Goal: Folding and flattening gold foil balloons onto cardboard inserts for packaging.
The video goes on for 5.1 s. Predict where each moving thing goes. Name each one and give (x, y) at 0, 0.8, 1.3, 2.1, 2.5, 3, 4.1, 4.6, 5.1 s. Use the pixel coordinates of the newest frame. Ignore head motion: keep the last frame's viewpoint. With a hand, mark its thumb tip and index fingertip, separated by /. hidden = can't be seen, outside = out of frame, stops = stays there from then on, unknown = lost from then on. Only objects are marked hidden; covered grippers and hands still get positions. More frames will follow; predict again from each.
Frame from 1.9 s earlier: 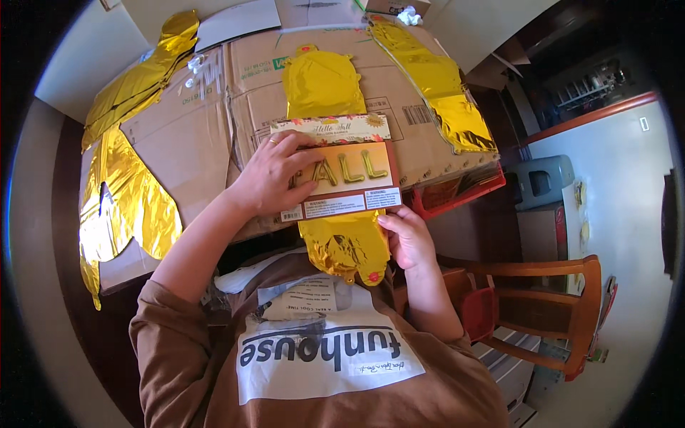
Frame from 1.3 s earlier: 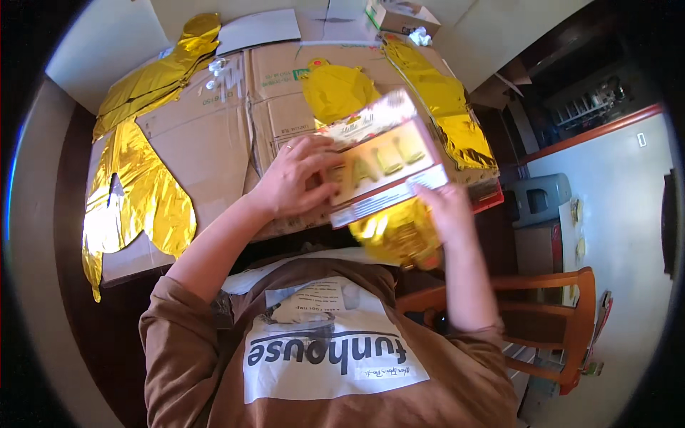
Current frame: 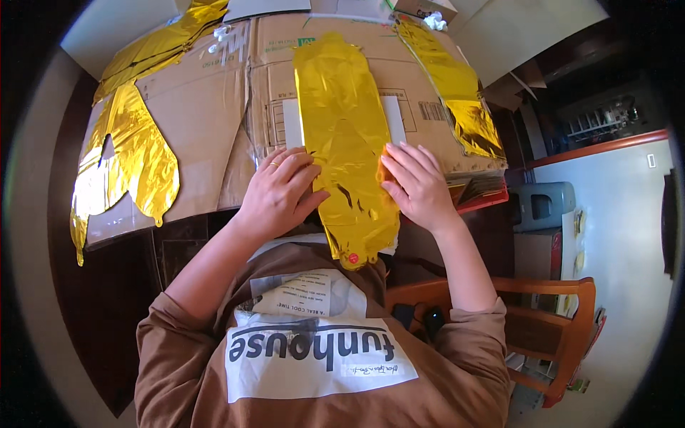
gold foil letter balloon: (345, 150) (350, 128) (351, 121) outside (325, 86) (328, 77) (352, 85) (368, 67) (346, 76)
cardboard insert with FALL print and grey back: (344, 144) (347, 143) (348, 142) (422, 14) (330, 115) stops
left hand: (323, 193)/(319, 167) (317, 201)/(321, 179) (310, 197)/(316, 182) (281, 72)/(299, 57) (287, 168)/(302, 153) (288, 166)/(298, 152) (357, 84)/(364, 78) (334, 109)/(340, 85) (327, 125)/(324, 89)
right hand: (384, 183)/(385, 157) (386, 190)/(389, 165) (392, 185)/(388, 168) (426, 77)/(417, 56) (383, 160)/(378, 138) (302, 202)/(303, 151) (302, 211)/(297, 158) (303, 207)/(300, 159) (333, 191)/(352, 146)

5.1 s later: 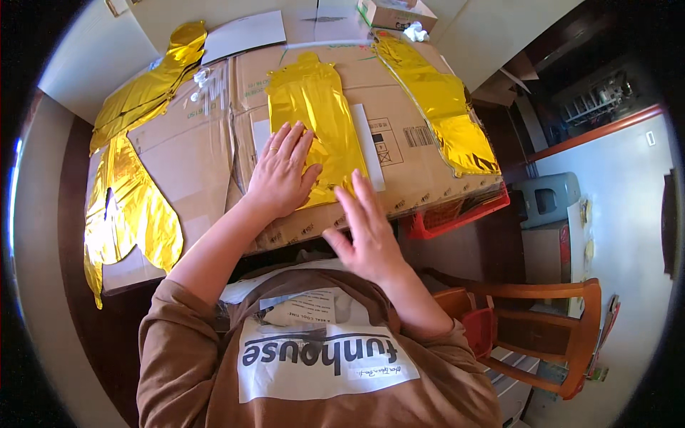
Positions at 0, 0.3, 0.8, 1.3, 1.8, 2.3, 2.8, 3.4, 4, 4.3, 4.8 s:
gold foil letter balloon: (318, 131) (310, 127) (310, 127) (310, 127) (310, 127) (310, 127) (310, 127) (307, 126) (311, 136) (313, 141) (310, 152)
cardboard insert with FALL print and grey back: (319, 155) (319, 155) (319, 155) (319, 155) (319, 155) (319, 155) (319, 155) (326, 150) (480, 135) (392, 262) (328, 182)
left hand: (314, 167)/(306, 131) (313, 167)/(306, 129) (351, 181)/(359, 164) (328, 96)/(331, 74) (321, 165)/(298, 123) (322, 170)/(287, 128) (338, 170)/(300, 129) (342, 172)/(302, 130) unknown
right hand: (325, 234)/(338, 189) (347, 230)/(357, 189) (346, 235)/(354, 188) (344, 237)/(353, 190) (334, 168)/(349, 126) (329, 170)/(347, 129) (356, 145)/(370, 119) (367, 117)/(374, 123) (543, 140)/(540, 142) (429, 215)/(432, 220) (377, 152)/(390, 146)

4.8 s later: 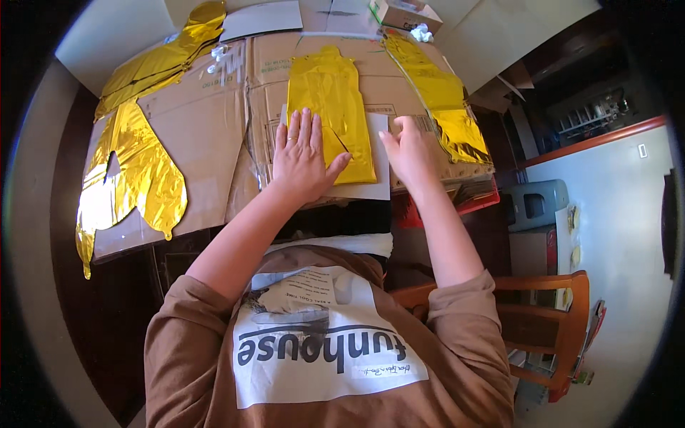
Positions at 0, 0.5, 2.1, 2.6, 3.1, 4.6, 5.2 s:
gold foil letter balloon: (331, 116) (342, 117) (309, 222) (311, 244) (306, 290) (322, 144) (305, 137)
cardboard insert with FALL print and grey back: (335, 156) (339, 162) (318, 259) (314, 268) (313, 286) (324, 165) (306, 170)
left hand: (345, 154)/(313, 114) (317, 146)/(308, 107) (282, 230)/(285, 225) (278, 234)/(269, 214) (274, 271)/(275, 236) (288, 141)/(285, 144) (280, 127)/(279, 100)
right hand: (382, 134)/(394, 130) (360, 169)/(377, 141) (361, 262)/(364, 240) (357, 235)/(370, 195) (366, 261)/(360, 242) (359, 124)/(360, 127) (327, 177)/(341, 136)

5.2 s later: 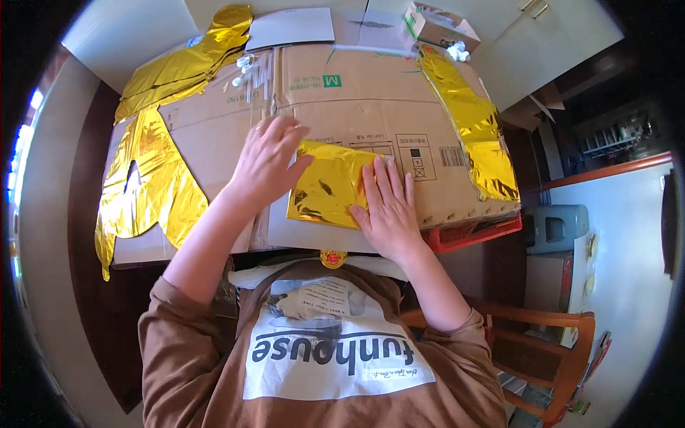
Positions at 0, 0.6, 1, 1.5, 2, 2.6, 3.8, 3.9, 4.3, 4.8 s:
gold foil letter balloon: (334, 185) (335, 195) (337, 195) stops
cardboard insert with FALL print and grey back: (332, 200) (334, 210) (335, 209) (337, 213) (338, 208) stops
left hand: (307, 156)/(306, 127) (287, 175)/(299, 142) (319, 169)/(335, 141) (342, 167)/(340, 150) (333, 167)/(337, 151) (336, 171)/(342, 156) (334, 165)/(320, 162) (320, 164)/(308, 161) (297, 157)/(294, 146) (371, 162)/(364, 152)

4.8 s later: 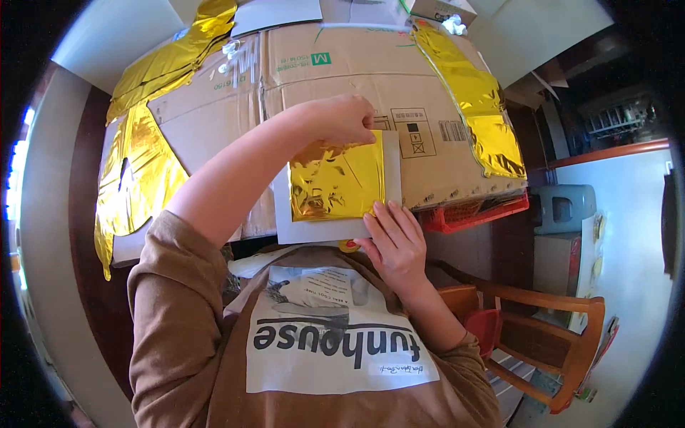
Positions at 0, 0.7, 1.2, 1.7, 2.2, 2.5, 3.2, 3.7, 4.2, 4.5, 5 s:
left hand: (368, 140)/(361, 130) (304, 142)/(293, 143) (329, 156)/(321, 123) (336, 192)/(322, 130) (336, 194)/(321, 131) (313, 197)/(298, 128) (306, 225)/(291, 141) (306, 227)/(286, 138) (367, 197)/(348, 128) (345, 190)/(325, 132) (322, 165)/(310, 111)
right hand: (361, 240)/(370, 217) (362, 239)/(371, 216) (361, 236)/(370, 212) (360, 236)/(370, 209) (341, 170)/(369, 130) stops

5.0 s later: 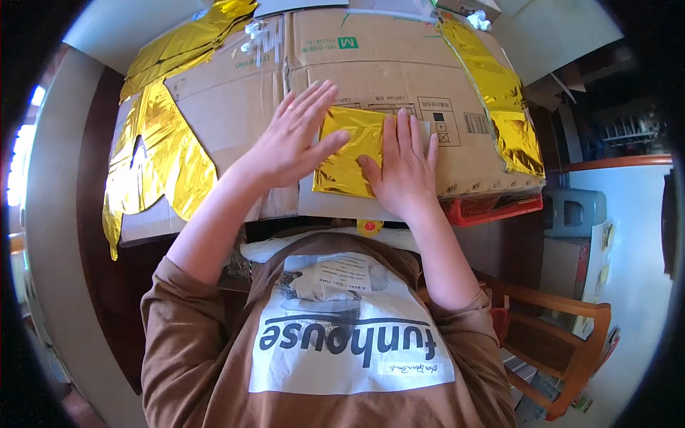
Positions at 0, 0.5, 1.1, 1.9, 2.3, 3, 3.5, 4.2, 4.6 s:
left hand: (347, 147)/(337, 93) (391, 171)/(362, 114) (378, 167)/(352, 115) (343, 163)/(332, 114) (326, 167)/(315, 117) (331, 162)/(315, 113) (380, 158)/(373, 101) (362, 176)/(343, 113) (361, 176)/(342, 114)
right hand: (363, 158)/(394, 116) (365, 159)/(394, 116) (380, 158)/(398, 118) (383, 149)/(401, 112) (378, 157)/(395, 116) (378, 157)/(396, 116) (379, 157)/(397, 116) (380, 157)/(397, 116) (373, 209)/(395, 161)

